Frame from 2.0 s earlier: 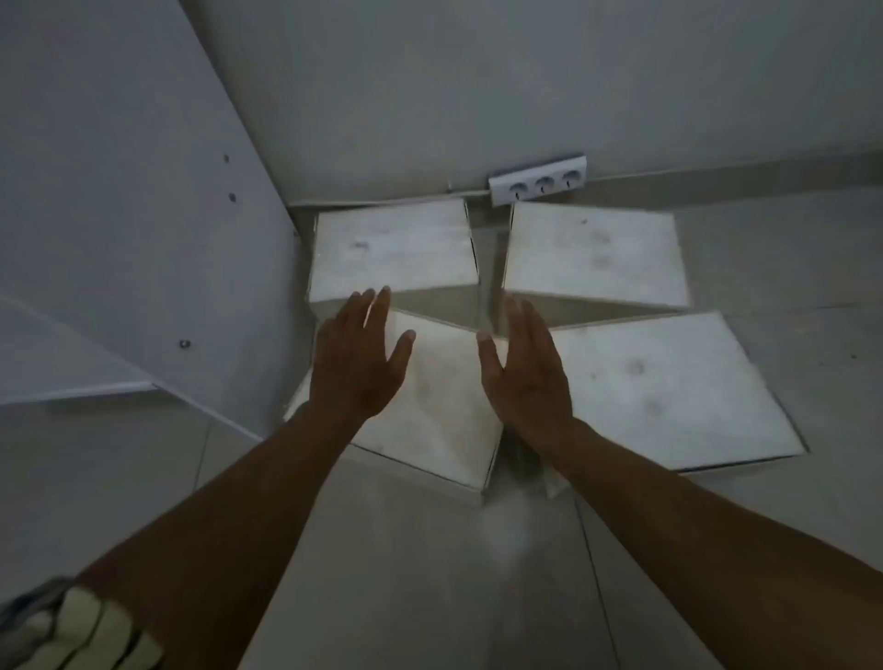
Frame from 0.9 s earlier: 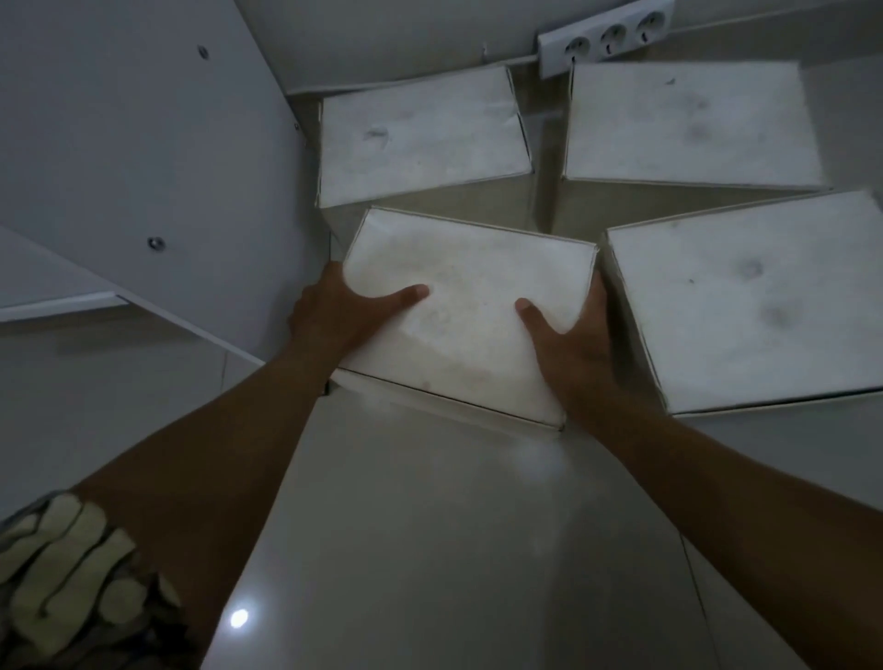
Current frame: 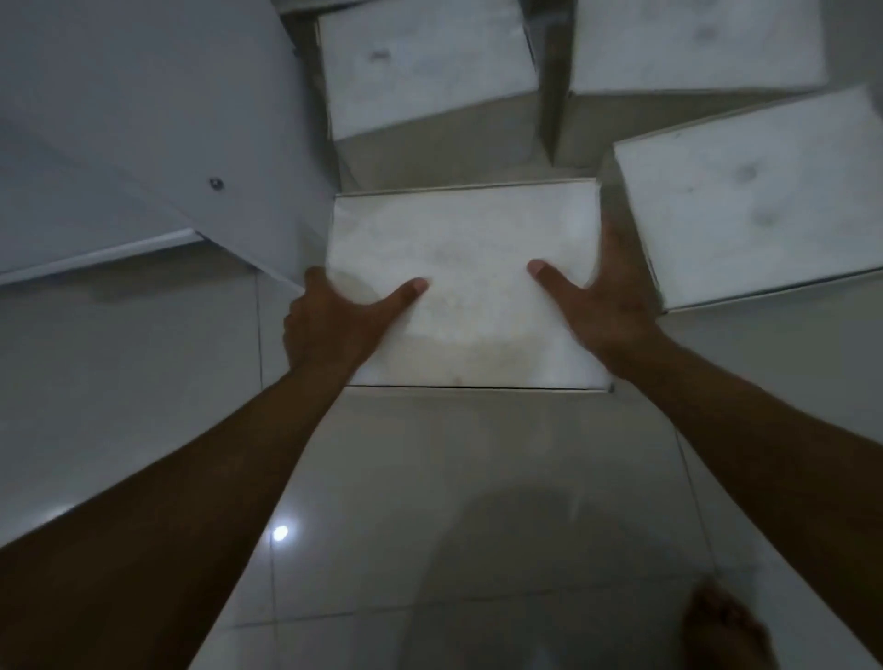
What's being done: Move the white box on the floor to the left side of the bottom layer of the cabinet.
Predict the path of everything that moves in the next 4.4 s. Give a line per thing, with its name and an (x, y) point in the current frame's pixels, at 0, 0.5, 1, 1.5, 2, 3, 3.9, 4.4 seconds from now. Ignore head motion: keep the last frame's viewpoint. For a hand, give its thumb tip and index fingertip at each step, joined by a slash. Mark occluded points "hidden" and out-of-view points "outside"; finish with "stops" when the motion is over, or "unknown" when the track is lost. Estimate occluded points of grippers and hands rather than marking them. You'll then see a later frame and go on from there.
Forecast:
white box with yellowish stain: (469, 286) (396, 422) (145, 472) (165, 449) (157, 449) (177, 407) (184, 404) (210, 324)
left hand: (422, 276)/(332, 279) (338, 421)/(265, 385) (74, 480)/(31, 446) (109, 459)/(68, 443) (157, 532)/(108, 431) (152, 424)/(91, 413) (201, 515)/(170, 414) (200, 410)/(186, 357)
right hand: (532, 259)/(591, 215) (474, 401)/(551, 332) (209, 437)/(292, 362) (214, 416)/(269, 355) (182, 397)/(190, 334) (209, 406)/(256, 351) (249, 498)/(230, 418) (263, 392)/(238, 337)

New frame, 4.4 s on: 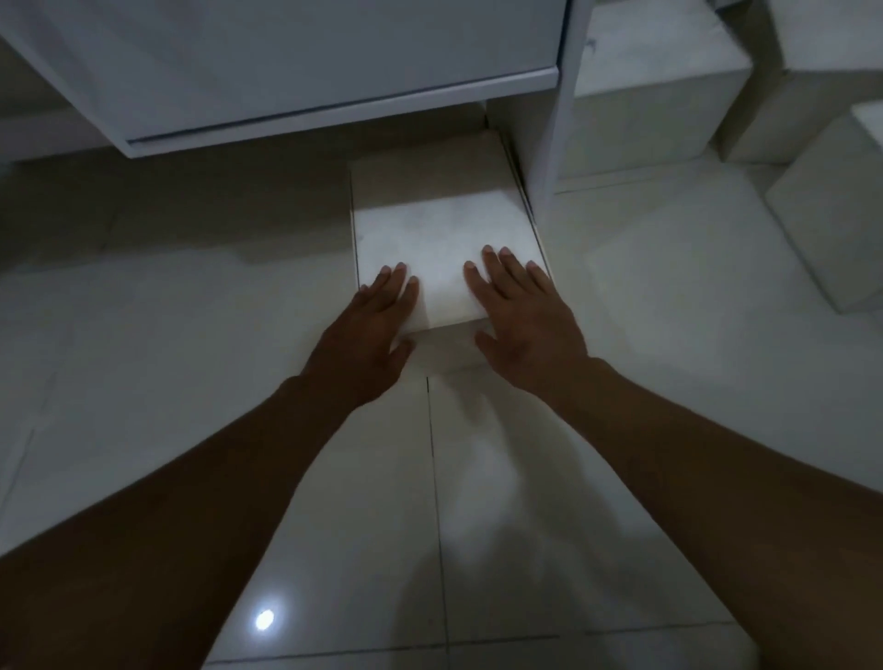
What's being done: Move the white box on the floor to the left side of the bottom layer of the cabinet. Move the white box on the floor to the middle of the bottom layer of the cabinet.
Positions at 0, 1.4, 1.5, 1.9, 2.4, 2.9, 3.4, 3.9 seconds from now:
white box with yellowish stain: (441, 242) (436, 195) stops
white box with two gray smudges: (837, 200) (837, 200) (837, 200) (837, 200) (837, 200) (837, 200) (837, 200) outside
left hand: (410, 339)/(411, 274) (452, 264)/(443, 227) (478, 259)/(474, 224) (681, 178)/(681, 135) outside outside outside outside
right hand: (477, 328)/(470, 258) (535, 279)/(530, 228) (567, 275)/(566, 220) (806, 165)/(822, 98) outside outside outside outside

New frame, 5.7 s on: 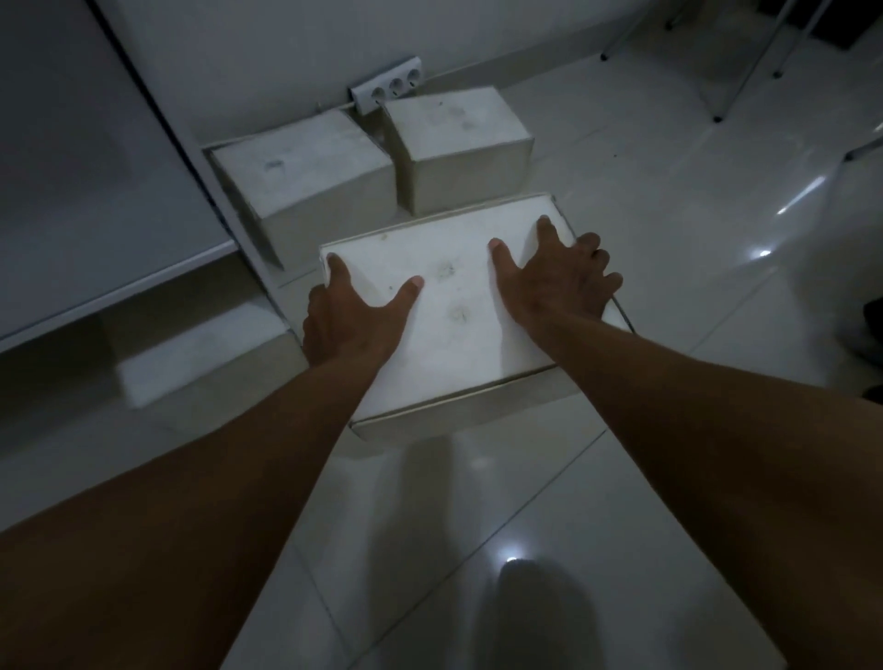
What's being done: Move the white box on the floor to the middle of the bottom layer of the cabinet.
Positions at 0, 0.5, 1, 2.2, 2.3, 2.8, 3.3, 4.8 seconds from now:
white box with two gray smudges: (464, 307) (383, 368) (123, 551) (29, 633) (33, 628) (15, 632) (6, 635) (28, 456)
left hand: (417, 274)/(324, 250) (325, 351)/(212, 335) outside outside outside outside outside (67, 535)/(38, 454)
right hand: (500, 240)/(550, 221) (413, 297)/(459, 267) (130, 461)/(198, 392) outside outside/(0, 669) outside outside/(12, 608) (112, 509)/(139, 387)

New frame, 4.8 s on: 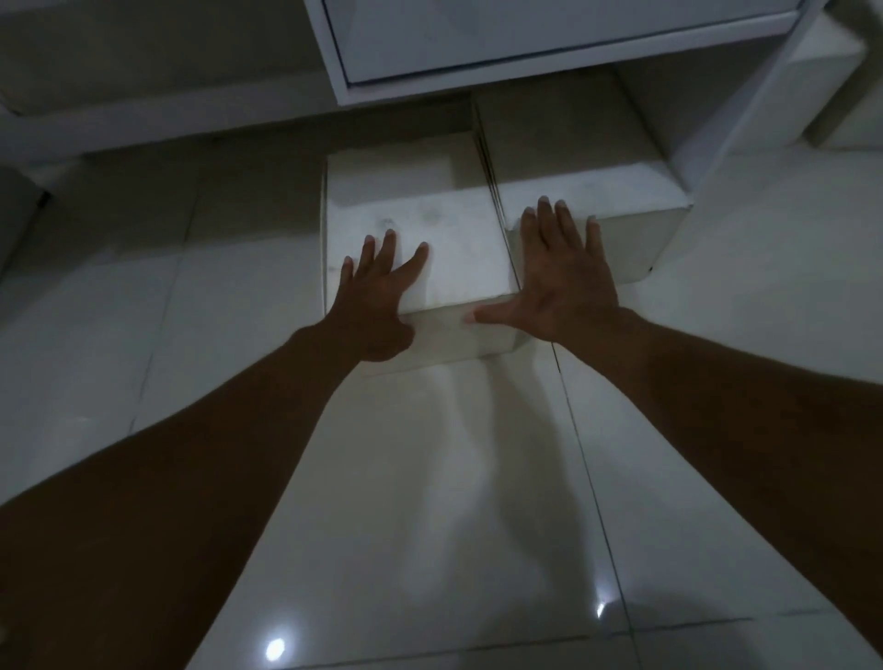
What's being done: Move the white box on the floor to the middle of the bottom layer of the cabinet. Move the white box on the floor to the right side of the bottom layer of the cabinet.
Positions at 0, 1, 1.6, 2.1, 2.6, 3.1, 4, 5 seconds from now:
white box with two gray smudges: (414, 235) (411, 180) (413, 187) (413, 187) (413, 187) hidden hidden hidden
white box with small dark mark: (855, 104) (855, 104) (855, 104) (855, 104) (855, 104) (855, 104) (855, 104) (878, 125)
left hand: (406, 327)/(420, 238) (433, 262)/(427, 182) (518, 234)/(509, 204) outside unknown
right hand: (467, 316)/(530, 205) (467, 245)/(516, 178) (581, 224)/(585, 190) outside unknown

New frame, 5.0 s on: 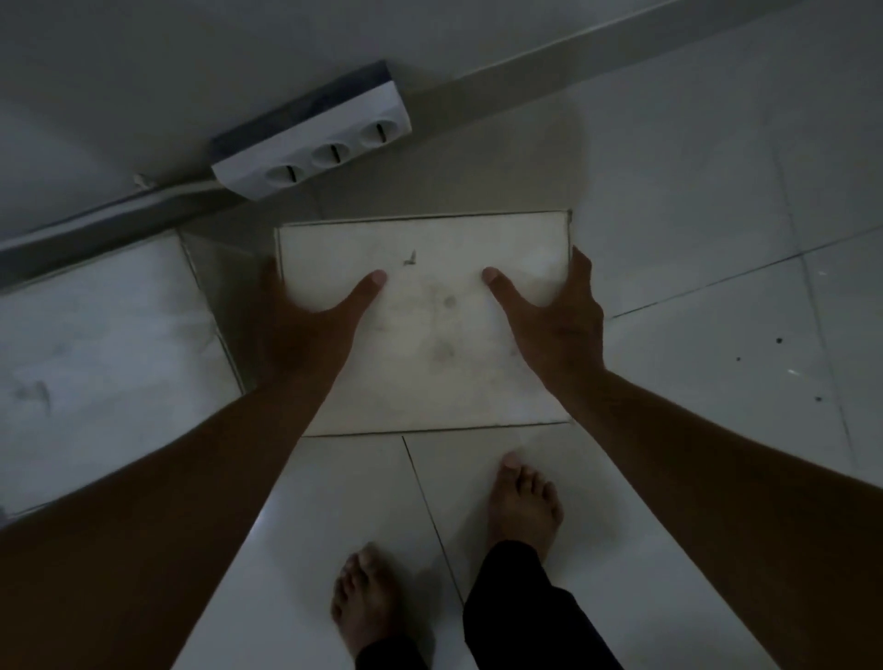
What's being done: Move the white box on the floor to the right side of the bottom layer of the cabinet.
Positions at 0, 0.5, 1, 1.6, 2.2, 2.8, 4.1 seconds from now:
left hand: (381, 272)/(284, 261) (363, 258)/(236, 247) unknown
right hand: (486, 269)/(561, 244) (509, 257)/(596, 231) unknown

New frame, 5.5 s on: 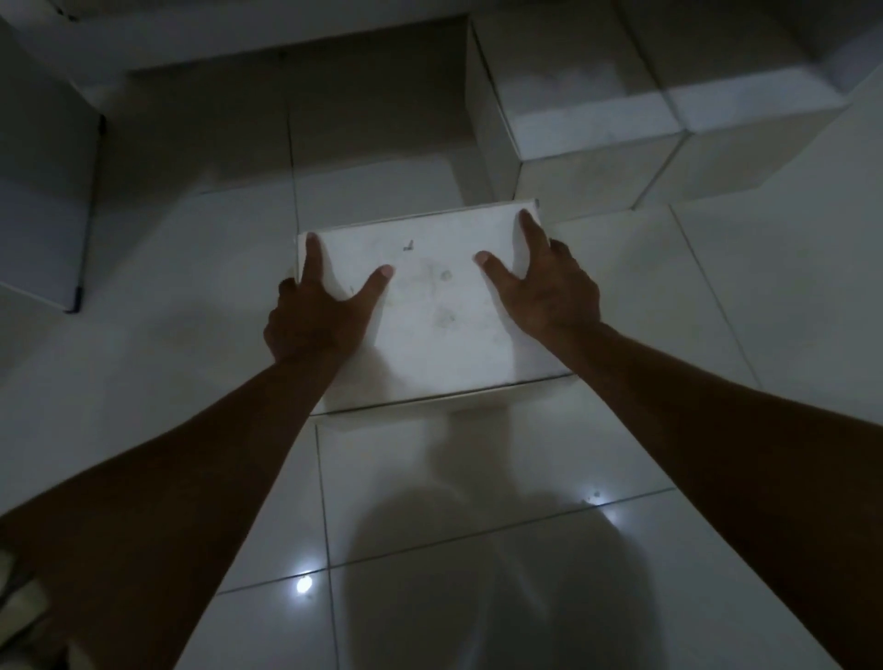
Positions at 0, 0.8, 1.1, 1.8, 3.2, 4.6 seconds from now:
white box with small dark mark: (430, 309) (408, 305) (411, 281) (420, 267) (442, 193) (426, 103)
left hand: (387, 268)/(309, 234) (358, 272)/(315, 233) (360, 269)/(296, 260) (374, 280)/(314, 277) (442, 291)/(434, 198) (418, 200)/(410, 108)
right hand: (482, 254)/(528, 215) (470, 365)/(460, 274) (494, 294)/(486, 229) (442, 394)/(434, 281) (503, 276)/(543, 175) (486, 173)/(522, 124)

